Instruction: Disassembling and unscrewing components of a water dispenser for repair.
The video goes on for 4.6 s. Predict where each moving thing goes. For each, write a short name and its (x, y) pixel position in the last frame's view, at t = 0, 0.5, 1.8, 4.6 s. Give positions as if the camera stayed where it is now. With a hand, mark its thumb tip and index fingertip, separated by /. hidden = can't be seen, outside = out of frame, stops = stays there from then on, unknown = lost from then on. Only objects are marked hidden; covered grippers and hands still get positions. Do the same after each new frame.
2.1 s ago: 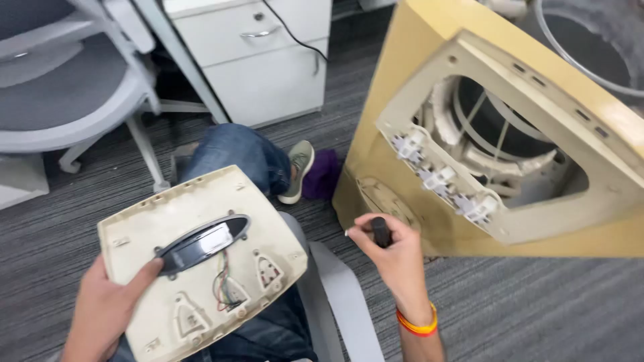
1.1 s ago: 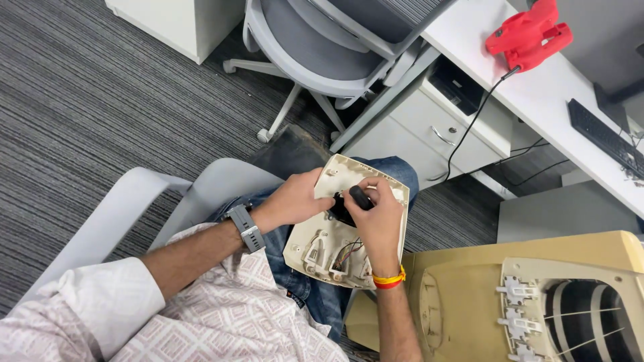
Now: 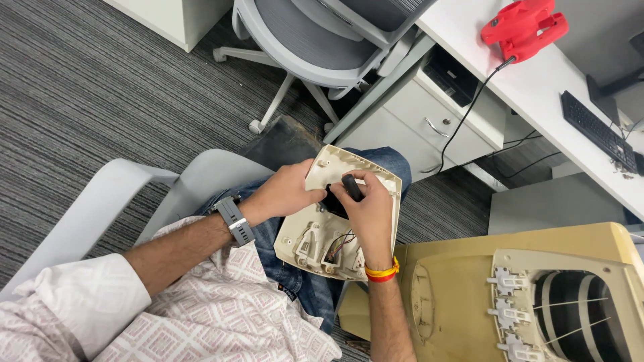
cream dispenser control panel: (336, 217) (340, 216) (345, 207) (365, 211)
black-handled screwdriver: (352, 188) (350, 180) (349, 166) (389, 179)
left hand: (324, 194)/(323, 172) (325, 192)/(324, 171) (327, 185)/(330, 165) (352, 185)/(351, 167)
right hand: (333, 187)/(347, 179) (333, 182)/(345, 175) (335, 172)/(347, 163) (381, 181)/(400, 186)

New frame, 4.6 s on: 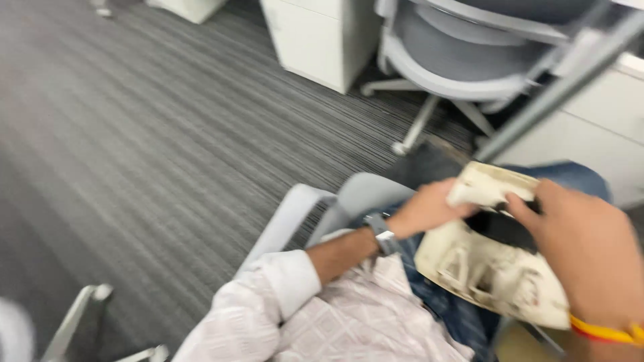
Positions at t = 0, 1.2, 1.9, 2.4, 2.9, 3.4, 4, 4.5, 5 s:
cream dispenser control panel: (495, 241) (470, 232) (468, 233) (465, 232) (460, 235) (463, 234) (465, 232) (461, 233) (468, 231)
black-handled screwdriver: (527, 206) hidden (475, 202) (465, 203) (469, 207) (473, 211) (464, 202) (472, 203) (480, 204)
left hand: (478, 212)/(476, 191) (447, 208)/(448, 186) (443, 210)/(445, 187) (443, 211)/(444, 186) (444, 214)/(440, 190) (443, 213)/(440, 188) (443, 212)/(442, 187) (446, 213)/(444, 189) (448, 211)/(450, 185)
right hand: (515, 208)/(544, 215) (479, 212)/(502, 210) (476, 210)/(499, 204) (471, 212)/(493, 211) (480, 208)/(478, 204) (478, 221)/(492, 209) (468, 208)/(497, 206) (479, 211)/(482, 212) (478, 213)/(507, 218)

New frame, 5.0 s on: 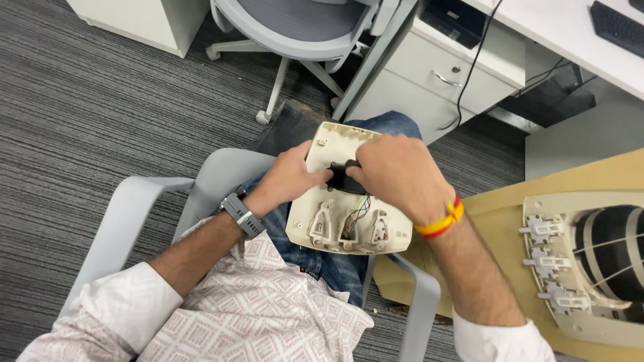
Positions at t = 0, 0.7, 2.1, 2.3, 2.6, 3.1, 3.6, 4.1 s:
cream dispenser control panel: (348, 190) (365, 192) hidden hidden hidden (343, 221) (393, 202) (394, 183)
black-handled screwdriver: (351, 164) (453, 166) hidden hidden hidden (455, 281) (476, 252) (406, 189)
left hand: (329, 175)/(326, 150) (341, 180)/(339, 156) unknown
right hand: (350, 173)/(374, 172) (453, 173)/(441, 195) (428, 321)/(433, 324) (383, 341)/(388, 343) (384, 340)/(390, 341) (451, 281)/(456, 280) (466, 247)/(476, 263) (417, 198)/(417, 181)

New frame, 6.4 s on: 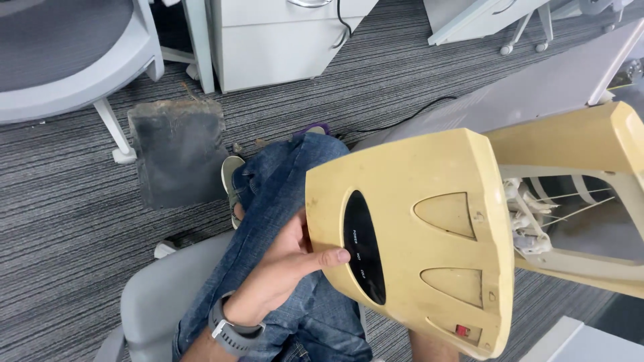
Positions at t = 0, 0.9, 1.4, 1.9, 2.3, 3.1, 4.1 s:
cream dispenser control panel: (408, 239) (468, 240) (477, 245) (496, 250) (488, 244) (445, 218) (462, 238)
black-handled screwdriver: hidden hidden hidden hidden hidden (485, 270) (519, 308)
left hand: (345, 254)/(335, 204) (414, 345)/(421, 317) (410, 323)/(414, 282) (416, 336)/(393, 257) (404, 324)/(427, 286) (397, 297)/(392, 253) (392, 285)/(392, 246)

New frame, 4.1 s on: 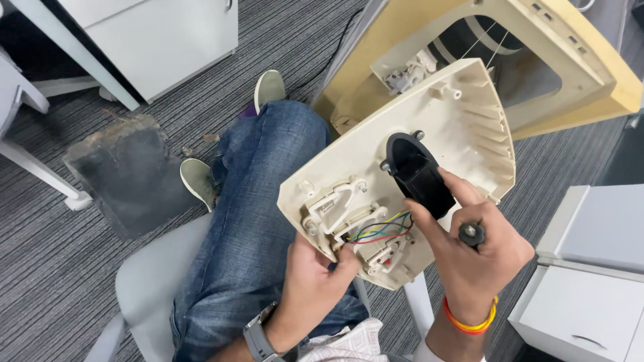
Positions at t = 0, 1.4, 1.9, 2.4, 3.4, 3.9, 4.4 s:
cream dispenser control panel: (402, 179) (325, 243) (214, 239) (183, 236) (183, 244) stops
black-handled screwdriver: (470, 234) (375, 271) (273, 264) (307, 269) (296, 282) stops
right hand: (412, 201)/(457, 229) (350, 264)/(369, 257) (268, 278)/(265, 249) (307, 281)/(297, 260) (291, 290)/(288, 269) stops

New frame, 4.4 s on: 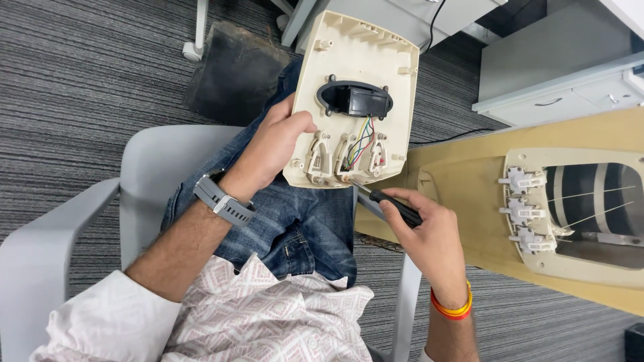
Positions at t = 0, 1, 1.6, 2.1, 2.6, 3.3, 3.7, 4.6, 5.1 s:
cream dispenser control panel: (352, 104) (353, 106) (355, 103) (353, 102) (353, 104) (353, 106) (348, 108) (332, 118) (324, 122)
black-handled screwdriver: (389, 204) (367, 201) (383, 203) (385, 204) (389, 183) (395, 174) (464, 207) (436, 217) (431, 201)
left hand: (311, 123)/(329, 100) (313, 124)/(330, 102) (315, 123)/(331, 102) (313, 121)/(329, 100) (312, 121)/(329, 101) (310, 122)/(326, 104) (299, 120)/(311, 107) unknown
right hand: (385, 206)/(387, 193) (371, 207)/(379, 201) (380, 204)/(384, 192) (381, 211)/(384, 189) (364, 183)/(384, 196) (375, 181)/(386, 184) (458, 212)/(468, 216) (439, 226)/(442, 217) (431, 207)/(435, 199)

